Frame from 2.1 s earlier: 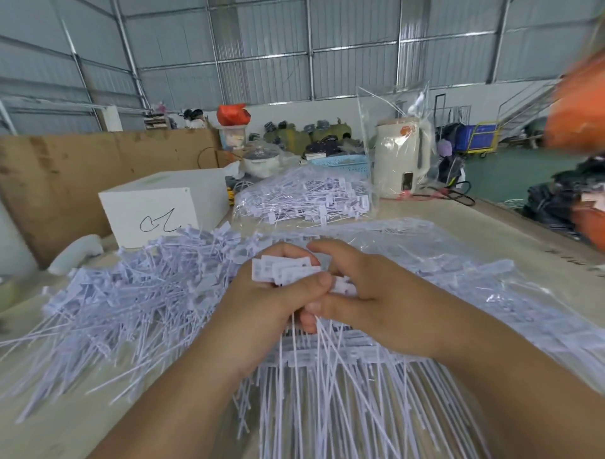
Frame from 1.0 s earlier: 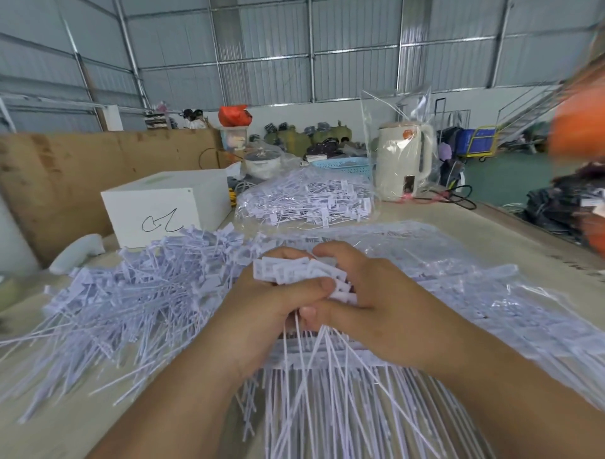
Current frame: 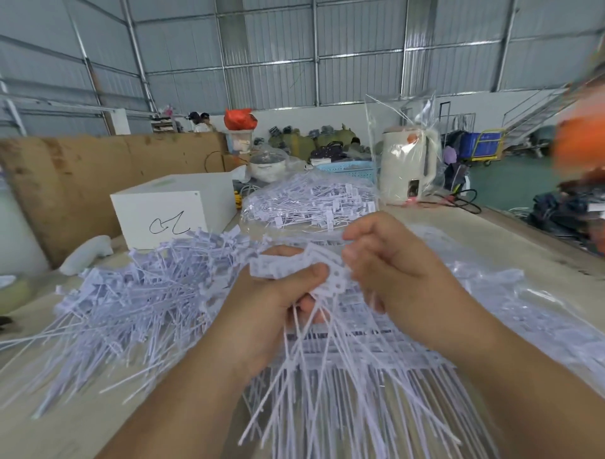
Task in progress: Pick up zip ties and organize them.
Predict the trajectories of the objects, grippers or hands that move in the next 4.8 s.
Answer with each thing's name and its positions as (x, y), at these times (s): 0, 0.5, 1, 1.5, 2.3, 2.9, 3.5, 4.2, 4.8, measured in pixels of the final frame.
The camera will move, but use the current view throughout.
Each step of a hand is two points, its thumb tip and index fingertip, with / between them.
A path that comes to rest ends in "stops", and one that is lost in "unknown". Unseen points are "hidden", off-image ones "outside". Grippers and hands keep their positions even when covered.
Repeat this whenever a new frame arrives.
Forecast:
bunch of white zip ties: (317, 289) (320, 291) (336, 305) (328, 310) (341, 259) (262, 278) hidden hidden hidden
strip of white zip ties: hidden hidden hidden hidden hidden (399, 294) (357, 288) (347, 245) (377, 204)
left hand: (334, 275)/(319, 264) (358, 297)/(343, 269) (337, 258)/(344, 270) (317, 241)/(325, 245) (334, 310)/(349, 269) (253, 280)/(239, 277) (286, 282)/(290, 277) (324, 259)/(310, 248) (328, 248)/(331, 296)
right hand: (349, 249)/(345, 251) (338, 253)/(333, 263) (342, 256)/(325, 279) (316, 260)/(312, 281) (388, 221)/(359, 236) (341, 308)/(329, 290) (339, 288)/(339, 280) (358, 239)/(355, 241) (396, 205)/(390, 204)

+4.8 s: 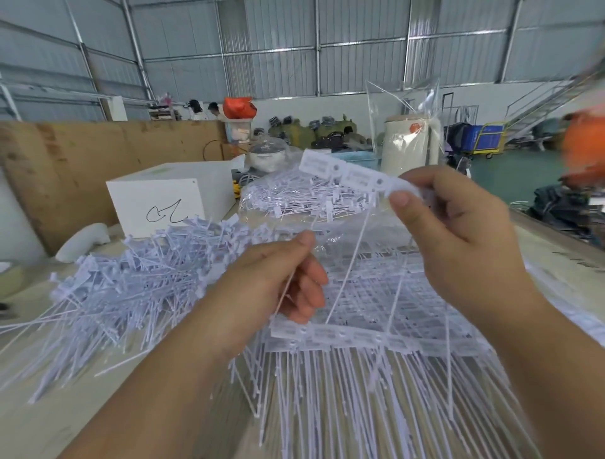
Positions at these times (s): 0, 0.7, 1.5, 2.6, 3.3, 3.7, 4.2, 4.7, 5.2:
strip of white zip ties: (378, 189) (386, 230) (348, 275) (344, 273) (348, 277) (342, 275) (302, 253) (334, 281) (341, 286)
left hand: (326, 234)/(328, 283) (258, 209)/(313, 241) (328, 245)/(296, 283) (335, 261)/(322, 298) (339, 245)/(336, 299) (325, 255)/(317, 293) (282, 219)/(270, 260) (331, 252)/(299, 288) (341, 281)/(335, 293)
right hand: (398, 190)/(392, 189) (372, 229)/(394, 251) (344, 272)/(361, 285) (325, 270)/(338, 286) (322, 279)/(317, 216) (341, 271)/(362, 284) (379, 187)/(393, 225) (308, 296)/(314, 219) (302, 294)/(306, 256)

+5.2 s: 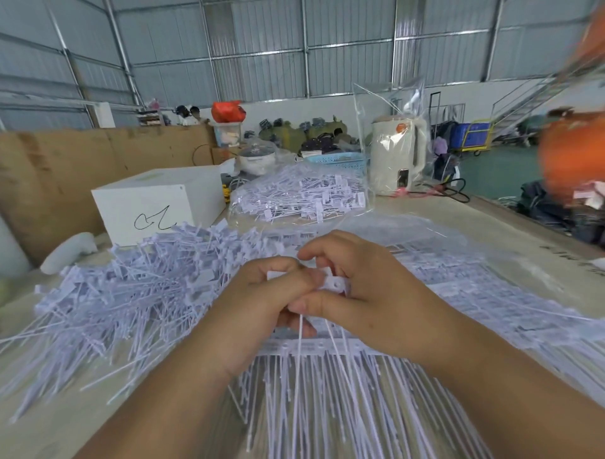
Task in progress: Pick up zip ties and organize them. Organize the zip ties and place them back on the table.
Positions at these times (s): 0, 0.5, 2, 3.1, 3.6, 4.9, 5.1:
strip of white zip ties: (326, 289) (313, 288) (301, 267) (301, 268) (304, 279) (295, 278) (301, 281)
left hand: (325, 285)/(321, 296) (336, 277)/(307, 291) (303, 252)/(274, 265) (298, 253)/(292, 252) (320, 276)/(323, 256) (327, 275)/(317, 250) (324, 279)/(321, 253)
right hand: (288, 298)/(292, 260) (312, 283)/(348, 311) (328, 221)/(361, 256) (372, 188)/(387, 227) (300, 293)/(292, 231) (295, 281)/(290, 245) (294, 292)/(289, 240)

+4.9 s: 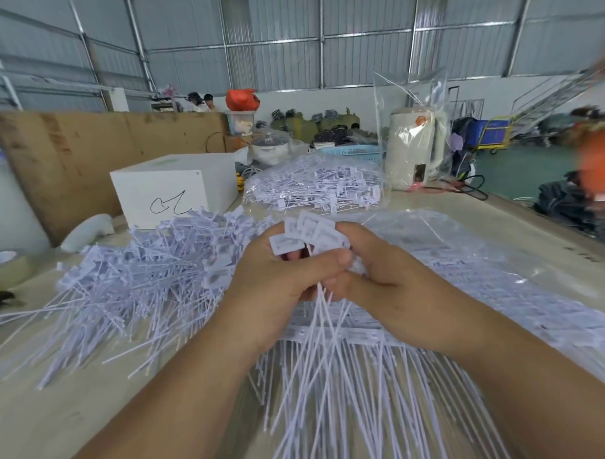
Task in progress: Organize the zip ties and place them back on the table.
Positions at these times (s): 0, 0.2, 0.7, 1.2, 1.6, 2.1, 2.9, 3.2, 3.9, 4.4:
strip of white zip ties: (317, 265) (322, 268) (321, 263) (314, 247) (317, 250) (324, 264) (311, 251) (321, 255) (329, 258) (341, 257)
left hand: (351, 262)/(340, 238) (346, 267)/(343, 241) (320, 244)/(308, 230) (305, 222)/(306, 212) (312, 227)/(302, 211) (346, 261)/(332, 237) (306, 231)/(298, 215) (321, 243)/(304, 246) (330, 247)/(325, 251) (354, 265)/(334, 266)
right hand: (317, 268)/(311, 233) (315, 278)/(310, 227) (344, 277)/(373, 304) (332, 229)/(322, 254) (336, 244)/(351, 269) (328, 265)/(325, 275) (360, 226)/(378, 255) (339, 228)/(341, 233) (331, 245)/(319, 251) (336, 241)/(332, 242)

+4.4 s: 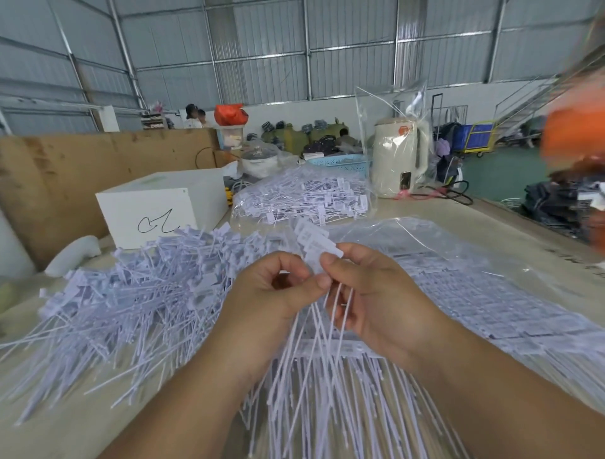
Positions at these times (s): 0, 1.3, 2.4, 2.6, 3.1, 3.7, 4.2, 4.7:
strip of white zip ties: (321, 274) (197, 240) hidden hidden hidden hidden hidden hidden
strip of white zip ties: hidden (319, 363) (322, 280) (320, 278) (326, 288) (323, 285) (332, 284) (329, 268)
left hand: (334, 283)/(314, 284) (218, 256)/(220, 262) (291, 299)/(286, 262) (275, 256)/(294, 249) (307, 268)/(314, 276) (306, 263)/(319, 274) (298, 251)/(314, 270) (308, 247)/(313, 268)
right hand: (317, 258)/(314, 259) (305, 352)/(302, 334) (320, 280)/(325, 284) (324, 275)/(319, 275) (318, 291)/(320, 300) (309, 291)/(302, 278) (316, 297)/(359, 317) (318, 264)/(343, 290)

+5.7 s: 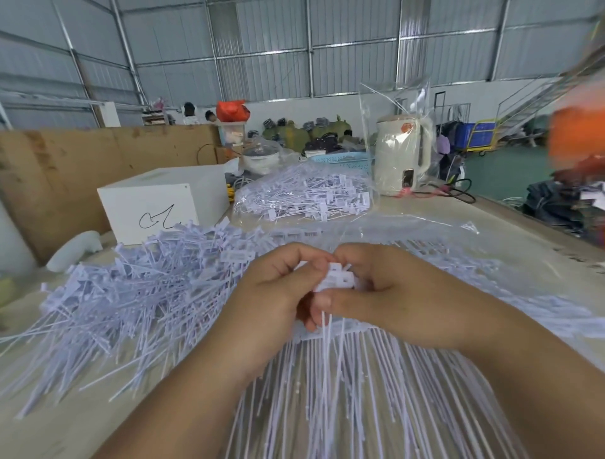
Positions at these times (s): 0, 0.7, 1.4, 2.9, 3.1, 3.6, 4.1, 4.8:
strip of white zip ties: (336, 282) (319, 267) (334, 282) (368, 224) (317, 255) (327, 267) (320, 255) (324, 268)
left hand: (327, 262)/(339, 269) (308, 248)/(317, 251) (313, 257)/(318, 261) (257, 237)/(265, 248) (281, 237)/(287, 239) (325, 246)/(321, 244) (303, 239)/(306, 242) (315, 246)/(332, 245)
right hand: (312, 294)/(321, 288) (324, 261)/(327, 244) (325, 297)/(383, 304) (356, 220)/(364, 233) (320, 254)/(332, 265) (315, 269)/(338, 260) (322, 239)/(360, 277) (312, 272)/(317, 236)

